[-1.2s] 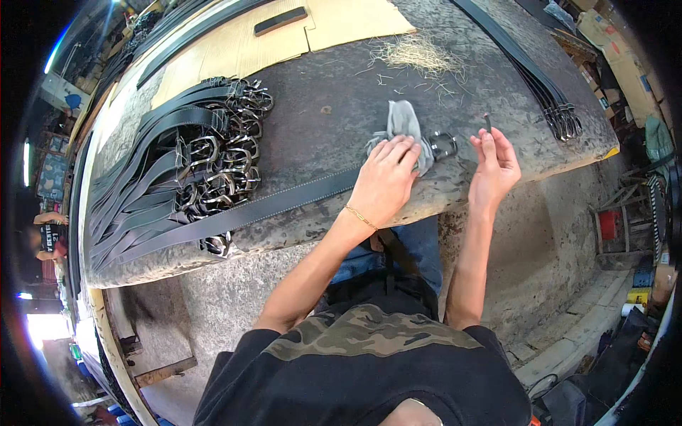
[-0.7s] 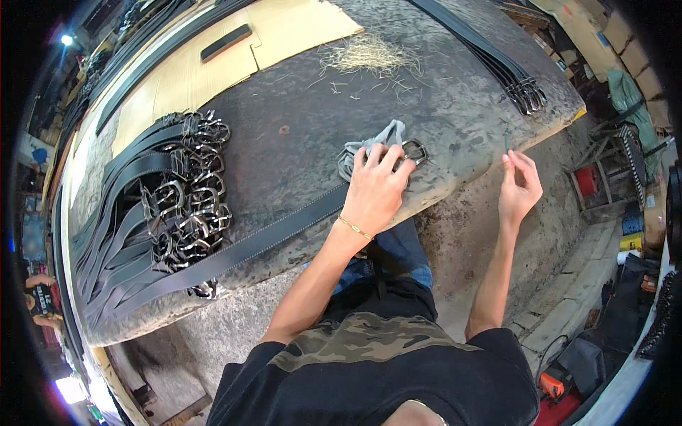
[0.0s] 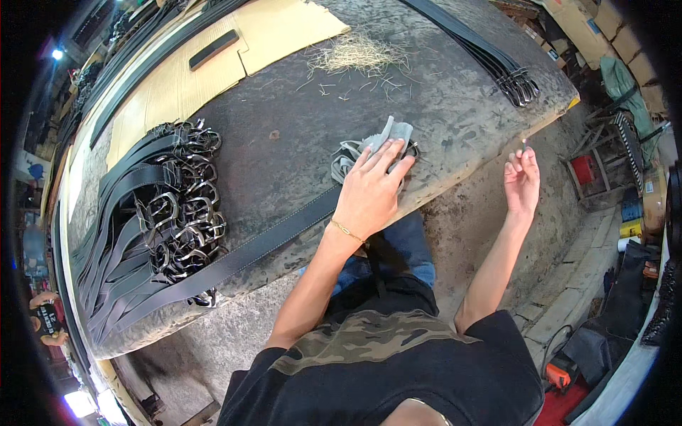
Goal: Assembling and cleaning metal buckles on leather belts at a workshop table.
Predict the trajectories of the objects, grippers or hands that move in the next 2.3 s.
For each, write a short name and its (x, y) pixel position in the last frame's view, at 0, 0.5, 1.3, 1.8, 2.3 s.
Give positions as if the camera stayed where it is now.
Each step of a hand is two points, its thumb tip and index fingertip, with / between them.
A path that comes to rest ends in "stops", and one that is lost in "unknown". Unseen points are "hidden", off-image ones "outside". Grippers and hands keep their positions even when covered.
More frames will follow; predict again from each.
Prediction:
grey cleaning cloth: (375, 147) (409, 153) (373, 225) (380, 225) (380, 225)
small thin dark tool: (525, 146) (512, 148) (533, 176) (458, 94) (442, 98)
left hand: (395, 181)/(408, 161) (429, 188)/(451, 165) (380, 195)/(364, 189) (382, 207)/(384, 177) (383, 207)/(387, 179)
right hand: (516, 151)/(520, 149) (517, 158)/(519, 157) (532, 189)/(530, 178) (462, 106)/(463, 96) (450, 107)/(451, 98)

